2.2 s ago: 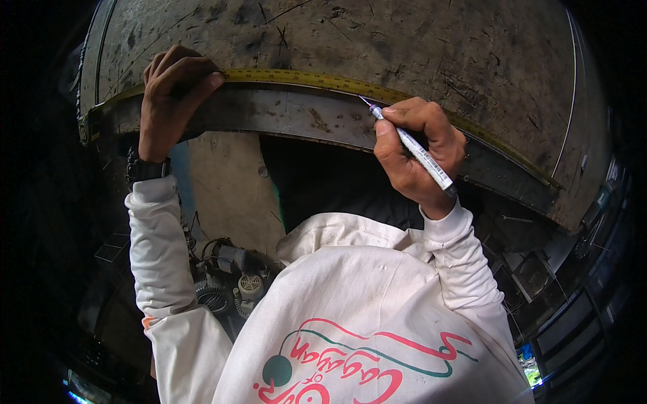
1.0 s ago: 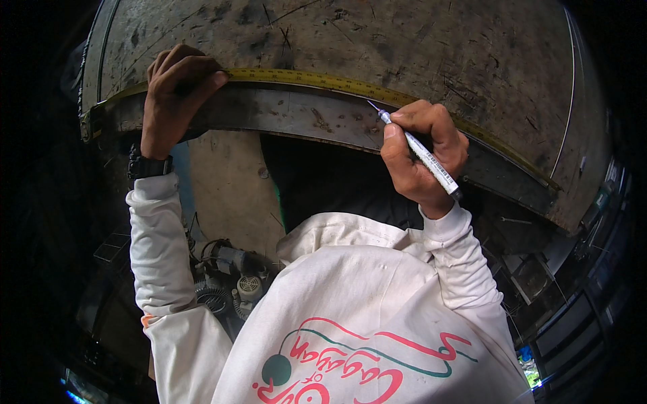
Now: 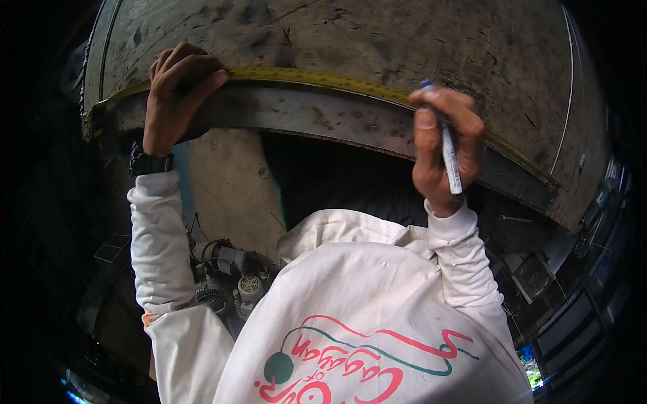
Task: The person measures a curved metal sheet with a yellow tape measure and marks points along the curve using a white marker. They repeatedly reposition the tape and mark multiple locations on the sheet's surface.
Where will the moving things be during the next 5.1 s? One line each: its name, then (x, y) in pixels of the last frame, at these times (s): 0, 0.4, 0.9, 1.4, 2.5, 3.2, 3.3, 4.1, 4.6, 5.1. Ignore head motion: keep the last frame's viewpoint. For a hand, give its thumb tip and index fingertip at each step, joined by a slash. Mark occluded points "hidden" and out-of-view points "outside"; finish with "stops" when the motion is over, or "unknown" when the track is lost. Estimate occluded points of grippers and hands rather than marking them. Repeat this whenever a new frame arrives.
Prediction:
white long-nib marker: (446, 139) (445, 122) (443, 122) (442, 121) (464, 159) (564, 213) (569, 215) (559, 193) (559, 195) (561, 199)
yellow tape measure: (344, 83) (344, 81) (341, 81) (344, 80) (348, 82) (388, 95) (381, 90) (448, 111) (452, 116) (442, 106)
left hand: (222, 76)/(215, 66) (215, 73)/(209, 65) (212, 75)/(207, 65) (213, 75)/(208, 67) (214, 75)/(206, 67) (190, 80)/(187, 75) (187, 77)/(183, 73) (176, 77)/(177, 67) (205, 73)/(209, 64) (222, 73)/(218, 65)
right hand: (414, 113)/(427, 100) (414, 97)/(419, 92) (411, 97)/(418, 90) (410, 98)/(417, 89) (437, 138)/(451, 122) (557, 199)/(561, 186) (563, 197)/(568, 188) (551, 177)/(554, 173) stops

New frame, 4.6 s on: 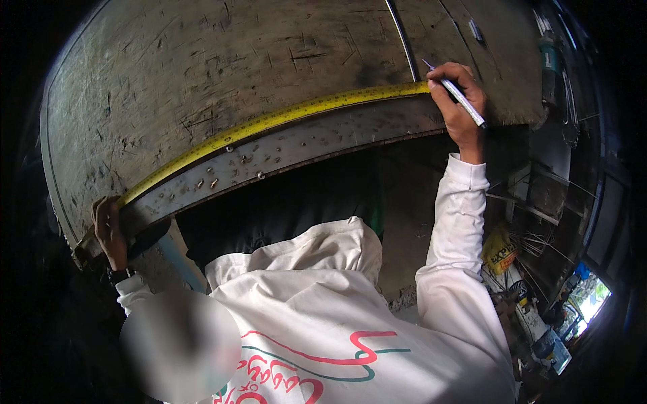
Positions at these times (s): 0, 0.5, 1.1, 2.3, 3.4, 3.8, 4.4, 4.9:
white long-nib marker: (458, 95) (466, 96) (474, 88) (458, 114) (450, 118) (427, 120) (482, 110) (421, 120)
yellow tape measure: (233, 134) (211, 139) (203, 144) (246, 133) (235, 134) (233, 140) stops
left hand: (113, 207)/(113, 200) (119, 204)/(115, 200) (125, 197)/(121, 192) (116, 208)/(112, 205) (110, 213)/(107, 208) stops
right hand: (432, 81)/(432, 75) (436, 82)/(435, 75) (454, 79)/(453, 73) (422, 104)/(430, 95) (415, 106)/(422, 100) (389, 112)/(398, 108) (461, 98)/(464, 83) (386, 115)/(394, 109)

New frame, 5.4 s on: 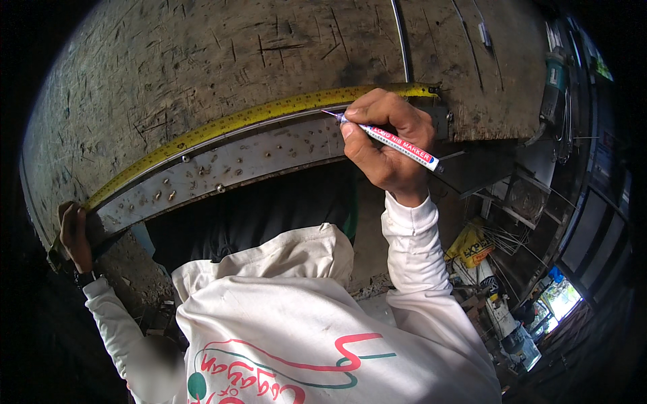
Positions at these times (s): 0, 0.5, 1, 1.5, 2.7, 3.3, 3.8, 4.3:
white long-nib marker: (389, 139) (406, 139) (358, 144) (384, 147) (358, 150) (333, 149) (320, 154) (372, 165)
right hand: (348, 128)/(356, 119) (361, 131)/(373, 123) (314, 136)/(323, 128) (344, 140)/(352, 130) (314, 139)/(326, 133) (289, 138)/(300, 134) (277, 144)/(286, 136) (333, 154)/(343, 143)

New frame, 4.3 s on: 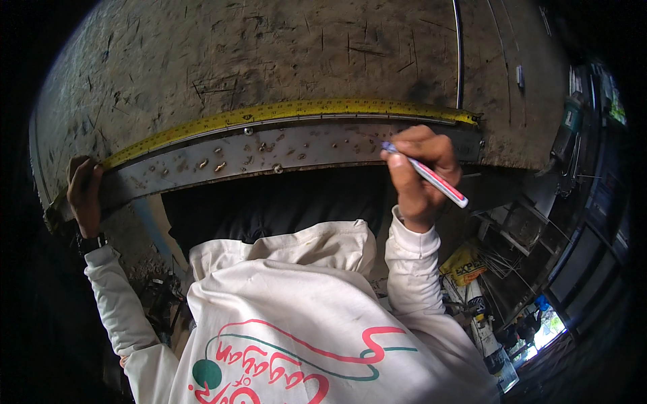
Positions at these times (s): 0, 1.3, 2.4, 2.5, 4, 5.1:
white long-nib marker: (426, 173) (351, 160) (339, 169) (331, 165) (333, 159) (276, 158)
yellow tape measure: (249, 115) (246, 113) (241, 114) (240, 113) (245, 114) (231, 118)
right hand: (393, 157)/(405, 150) (307, 143)/(317, 137) (298, 157)/(306, 149) (292, 154)/(301, 146) (293, 149)/(299, 137) (239, 149)/(246, 141)

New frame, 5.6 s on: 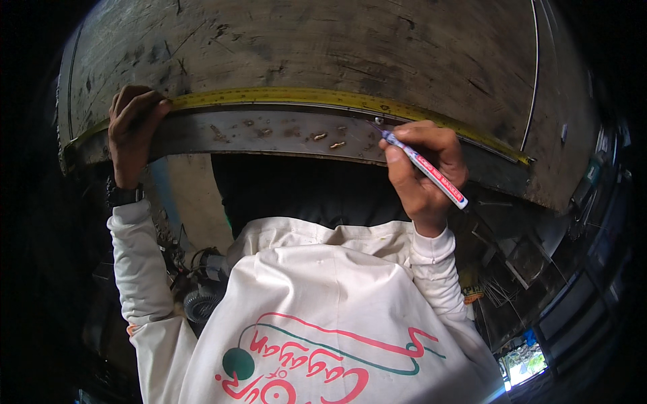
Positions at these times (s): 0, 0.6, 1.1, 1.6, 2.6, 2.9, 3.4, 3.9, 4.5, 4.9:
white long-nib marker: (426, 167) (376, 151) (380, 153) (340, 141) (381, 148) (393, 147) (316, 83) (301, 92) (303, 87) (301, 86)
yellow tape measure: (321, 97) (304, 93) (298, 93) (281, 91) (267, 91) (263, 91) (256, 90) (237, 94) stops
left hand: (164, 104)/(158, 98) (166, 103)/(162, 96) (167, 104)/(163, 95) (169, 103)/(164, 96) (174, 106)/(170, 96) stops
right hand: (389, 148)/(402, 137) (332, 130)/(345, 123) (335, 137)/(346, 129) (297, 127)/(306, 118) (346, 130)/(356, 111) (361, 121)/(368, 98) (282, 91)/(269, 65) (259, 98)/(254, 72) (260, 99)/(255, 69) (254, 101)/(253, 64)

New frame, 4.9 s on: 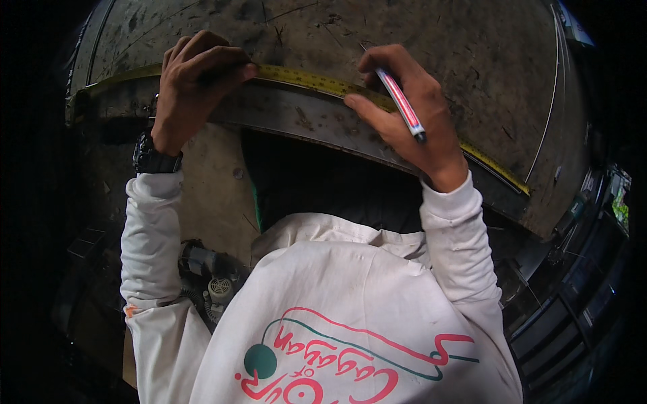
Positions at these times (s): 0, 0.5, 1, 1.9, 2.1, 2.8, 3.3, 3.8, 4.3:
white long-nib marker: (400, 100) (441, 125) (439, 135) (407, 144) (393, 147) (434, 152) (534, 198) (533, 188) (529, 186)
yellow tape measure: (332, 87) (341, 88) (341, 87) (335, 86) (331, 86) (343, 88) (382, 85) (387, 87) (389, 89)
left hand: (248, 74)/(244, 60) (249, 74)/(243, 59) (249, 73)/(242, 58) (246, 74)/(243, 59) (248, 76)/(244, 61) (246, 74)/(243, 61) (245, 57)/(241, 46) (245, 56)/(236, 47) (241, 55)/(234, 47)
right hand: (346, 97)/(362, 64) (398, 101)/(408, 87) (405, 105)/(418, 94) (374, 126)/(388, 111) (355, 127)/(368, 119) (403, 131)/(416, 117) (536, 179)/(543, 170) (532, 170)/(537, 160) (528, 170)/(530, 162)

